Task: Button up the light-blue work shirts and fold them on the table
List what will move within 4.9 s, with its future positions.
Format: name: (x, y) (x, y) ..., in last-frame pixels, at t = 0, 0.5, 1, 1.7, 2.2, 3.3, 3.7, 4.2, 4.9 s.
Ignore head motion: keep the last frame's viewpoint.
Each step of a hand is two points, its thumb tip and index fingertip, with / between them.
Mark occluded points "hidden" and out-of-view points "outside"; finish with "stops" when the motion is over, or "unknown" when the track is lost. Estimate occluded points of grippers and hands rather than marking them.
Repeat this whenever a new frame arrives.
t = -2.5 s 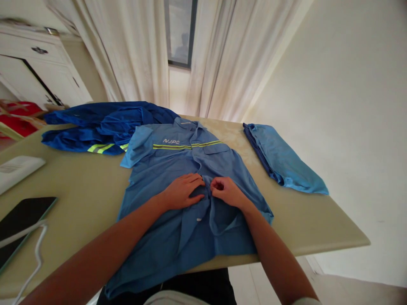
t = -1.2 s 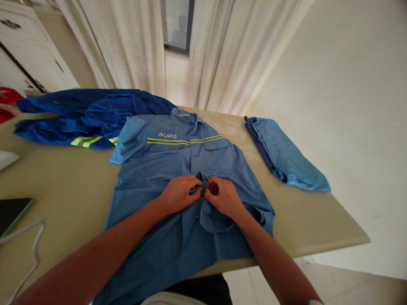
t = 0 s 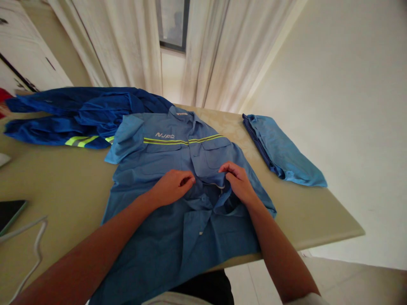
light-blue NJPC work shirt with yellow stripes: (187, 193) (187, 191) (187, 192) (187, 193) (187, 193) (186, 205) (190, 198) stops
left hand: (195, 183)/(194, 187) (192, 182)/(202, 173) (193, 178)/(195, 176) (192, 176)/(196, 176) (191, 176)/(198, 178) (191, 175)/(188, 174) (199, 168)/(200, 162) (195, 166)/(197, 165) (197, 167)/(200, 166)
right hand: (226, 177)/(219, 173) (202, 178)/(203, 175) (201, 177)/(198, 176) (202, 177)/(200, 175) (201, 176)/(199, 176) (200, 168)/(197, 168) (206, 162)/(201, 164) (202, 164)/(202, 167) (203, 163)/(202, 161)

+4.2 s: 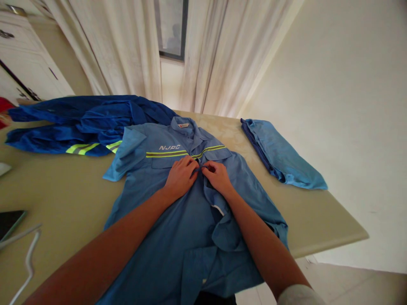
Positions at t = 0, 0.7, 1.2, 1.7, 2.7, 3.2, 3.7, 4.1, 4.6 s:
light-blue NJPC work shirt with yellow stripes: (189, 206) (190, 206) (189, 207) (189, 207) (189, 215) stops
left hand: (195, 171)/(197, 170) (197, 172)/(200, 171) (196, 169)/(200, 167) (193, 169)/(201, 172) (188, 171)/(188, 169) (193, 168)/(195, 165) (191, 167)/(196, 163) stops
right hand: (202, 169)/(201, 172) (203, 168)/(201, 166) (205, 168)/(203, 167) (204, 167)/(202, 168) (197, 164)/(197, 163) (200, 162)/(196, 160) (201, 163)/(199, 164) stops

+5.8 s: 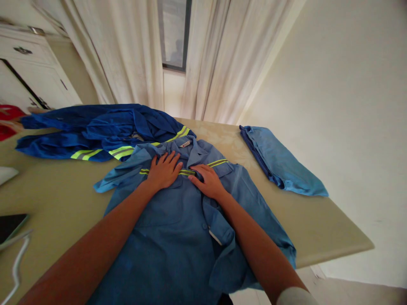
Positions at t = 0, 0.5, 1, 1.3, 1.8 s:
left hand: (180, 164)/(179, 155) (176, 166)/(186, 159) (182, 154)/(182, 152) (175, 145)/(179, 139) (175, 137)/(183, 135)
right hand: (191, 175)/(189, 169) (196, 169)/(194, 160) (195, 171)/(194, 166) (195, 170)/(194, 165) (194, 173)/(198, 167)

